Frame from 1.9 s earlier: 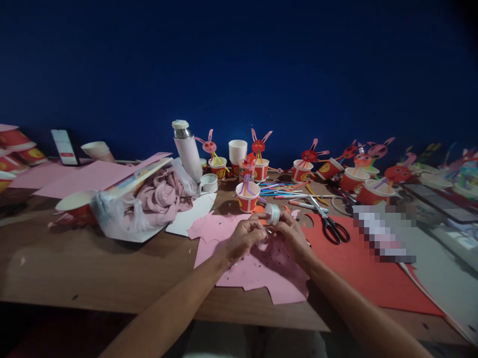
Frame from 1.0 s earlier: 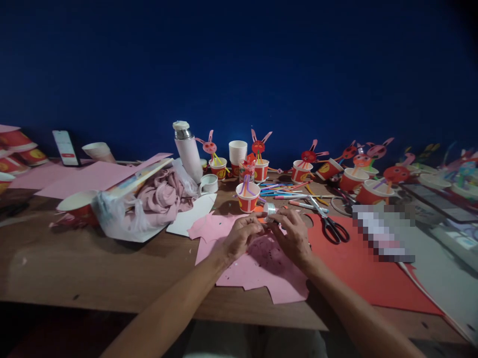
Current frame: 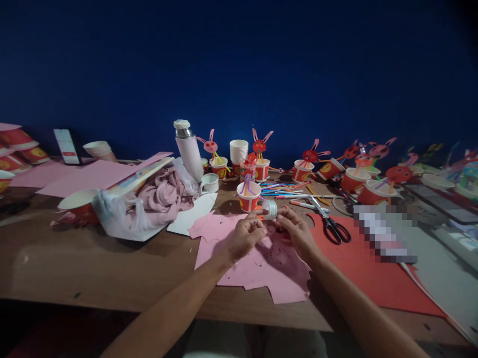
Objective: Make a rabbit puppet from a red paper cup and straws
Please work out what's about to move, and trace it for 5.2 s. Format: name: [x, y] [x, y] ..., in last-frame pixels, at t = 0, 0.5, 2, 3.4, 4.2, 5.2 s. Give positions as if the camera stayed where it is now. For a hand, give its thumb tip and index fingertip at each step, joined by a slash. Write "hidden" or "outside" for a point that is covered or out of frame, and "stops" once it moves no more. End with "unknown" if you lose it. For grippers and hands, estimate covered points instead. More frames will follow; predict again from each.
left hand: [266, 231]/[264, 238] [267, 232]/[266, 238] [265, 227]/[262, 232] [268, 232]/[269, 237] [269, 232]/[270, 238] [264, 220]/[259, 221]
right hand: [277, 215]/[275, 215] [274, 220]/[275, 217] [273, 224]/[277, 219] [274, 219]/[277, 224] [274, 219]/[276, 225] [273, 220]/[269, 223]

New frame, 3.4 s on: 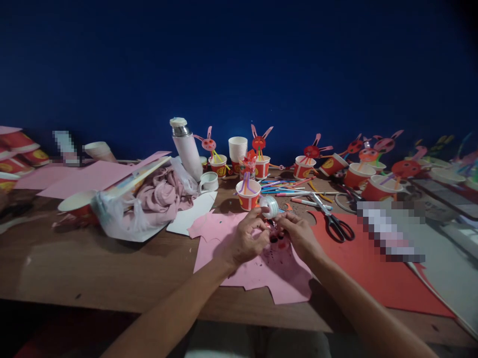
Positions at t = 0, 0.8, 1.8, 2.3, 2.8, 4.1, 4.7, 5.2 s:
white tape roll: [270, 207] [271, 207] [265, 206] [269, 206] [269, 209] [264, 214] [261, 214] [257, 210]
left hand: [268, 232]/[269, 237] [269, 232]/[270, 238] [264, 219]/[258, 220] [271, 230]/[274, 235] [271, 226]/[273, 229] [259, 212]/[262, 214] [252, 207]/[255, 208] [248, 206]/[252, 207]
right hand: [274, 218]/[277, 223] [275, 218]/[276, 224] [273, 219]/[269, 222] [272, 219]/[271, 225] [277, 223]/[277, 228] [263, 227]/[265, 229] [272, 225]/[273, 235] [281, 223]/[284, 232]

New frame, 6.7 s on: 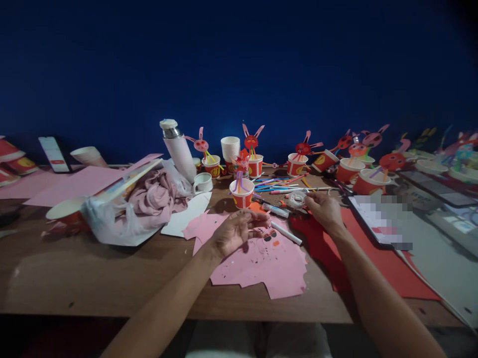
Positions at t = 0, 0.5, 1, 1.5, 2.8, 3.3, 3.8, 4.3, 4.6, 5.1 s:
small strip of tape: hidden [259, 217] [259, 212] [263, 216] [263, 223] [262, 222] [258, 223] [263, 220] [268, 221] [268, 220]
left hand: [252, 215]/[257, 216] [258, 217]/[260, 219] [263, 219]/[264, 209] [267, 225]/[269, 213] [264, 222]/[264, 222] [262, 218]/[257, 219] [256, 214]/[252, 214] [256, 215]/[254, 213] [255, 219]/[256, 216] [249, 215]/[257, 214]
right hand: [308, 198]/[303, 196] [301, 198]/[300, 199] [267, 218]/[260, 220] [267, 218]/[265, 224] [267, 230]/[261, 234] [267, 225]/[263, 229] [263, 227]/[260, 230] [270, 222]/[269, 225] [272, 221]/[271, 224] [271, 221]/[274, 225]

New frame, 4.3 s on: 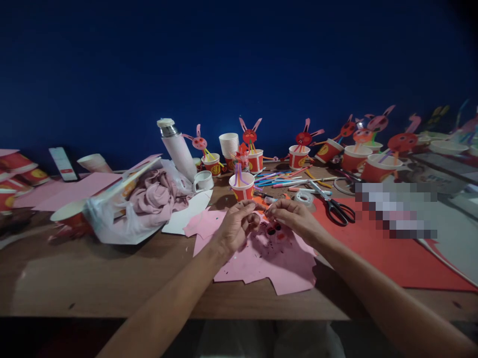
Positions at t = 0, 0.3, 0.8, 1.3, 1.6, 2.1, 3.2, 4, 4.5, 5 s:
small strip of tape: [264, 211] [270, 212] [270, 211] [269, 212] [268, 209] [240, 164] stops
left hand: [257, 206]/[254, 204] [256, 210]/[257, 207] [250, 207]/[258, 205] [256, 209]/[257, 208] [254, 206]/[252, 206] [227, 163]/[226, 163] stops
right hand: [272, 212]/[271, 215] [274, 212]/[274, 215] [273, 211]/[277, 216] [274, 211]/[277, 216] [271, 208]/[276, 214] [246, 166]/[245, 170] [244, 165]/[246, 169] [243, 165]/[243, 170] stops

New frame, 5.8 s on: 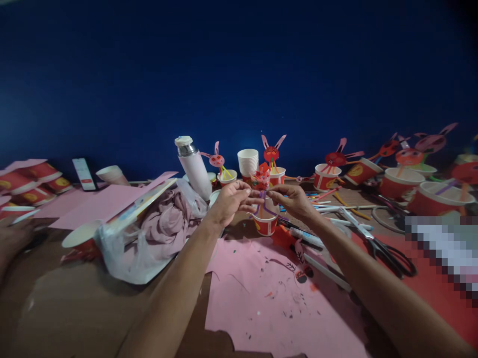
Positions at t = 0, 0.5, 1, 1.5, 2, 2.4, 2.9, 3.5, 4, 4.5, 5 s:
red paper cup with purple straws: [266, 218] [268, 216] [269, 216] [269, 215] [269, 215] [270, 216] [277, 222] [275, 276] [271, 274] [273, 241] [273, 259]
left hand: [251, 190]/[250, 188] [251, 190]/[249, 189] [253, 190]/[251, 189] [254, 190]/[251, 189] [255, 190]/[252, 189] [258, 191]/[256, 190] [253, 188]/[255, 188] [285, 243]/[287, 225] [294, 244]/[299, 228] [285, 225]/[291, 218] [283, 235]/[287, 227]
right hand: [268, 193]/[266, 197] [270, 192]/[272, 204] [267, 195]/[268, 199] [272, 193]/[270, 198] [271, 189]/[268, 191] [265, 195]/[266, 196] [273, 190]/[276, 195] [274, 230]/[269, 229] [295, 244]/[280, 226] [297, 235]/[289, 226] [305, 248]/[305, 246]

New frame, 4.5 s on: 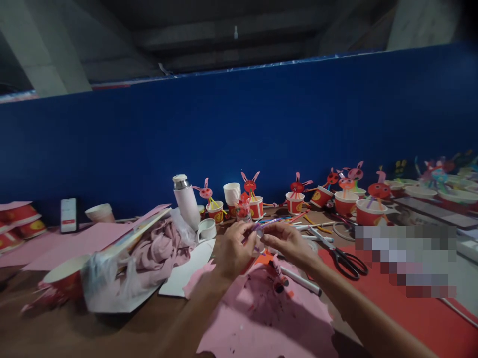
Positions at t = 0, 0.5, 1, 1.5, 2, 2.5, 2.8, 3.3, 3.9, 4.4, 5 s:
red paper cup with purple straws: [252, 253] [252, 267] [255, 270] [256, 274] [256, 277] [255, 280] [254, 277] [249, 276] [246, 272] [245, 274] [256, 285]
pink paper rabbit face: [282, 286] [282, 286] [282, 286] [282, 286] [282, 286] [282, 286] [282, 286] [282, 286] [284, 288] [284, 280] [265, 248]
left hand: [256, 232]/[261, 227] [256, 240]/[259, 234] [261, 243]/[259, 242] [261, 246]/[259, 245] [261, 242]/[259, 239] [260, 244]/[257, 241] [259, 241]/[255, 242] [251, 237]/[248, 238] [244, 234]/[244, 232] [241, 237]/[243, 234] [255, 245]/[258, 240]
right hand: [263, 235]/[260, 233] [266, 241]/[269, 244] [267, 246]/[262, 241] [269, 241]/[271, 246] [269, 241]/[271, 246] [269, 240]/[271, 245] [267, 243]/[266, 247] [272, 240]/[274, 249] [287, 282]/[288, 278] [290, 279]/[287, 278] [269, 246]/[271, 250]

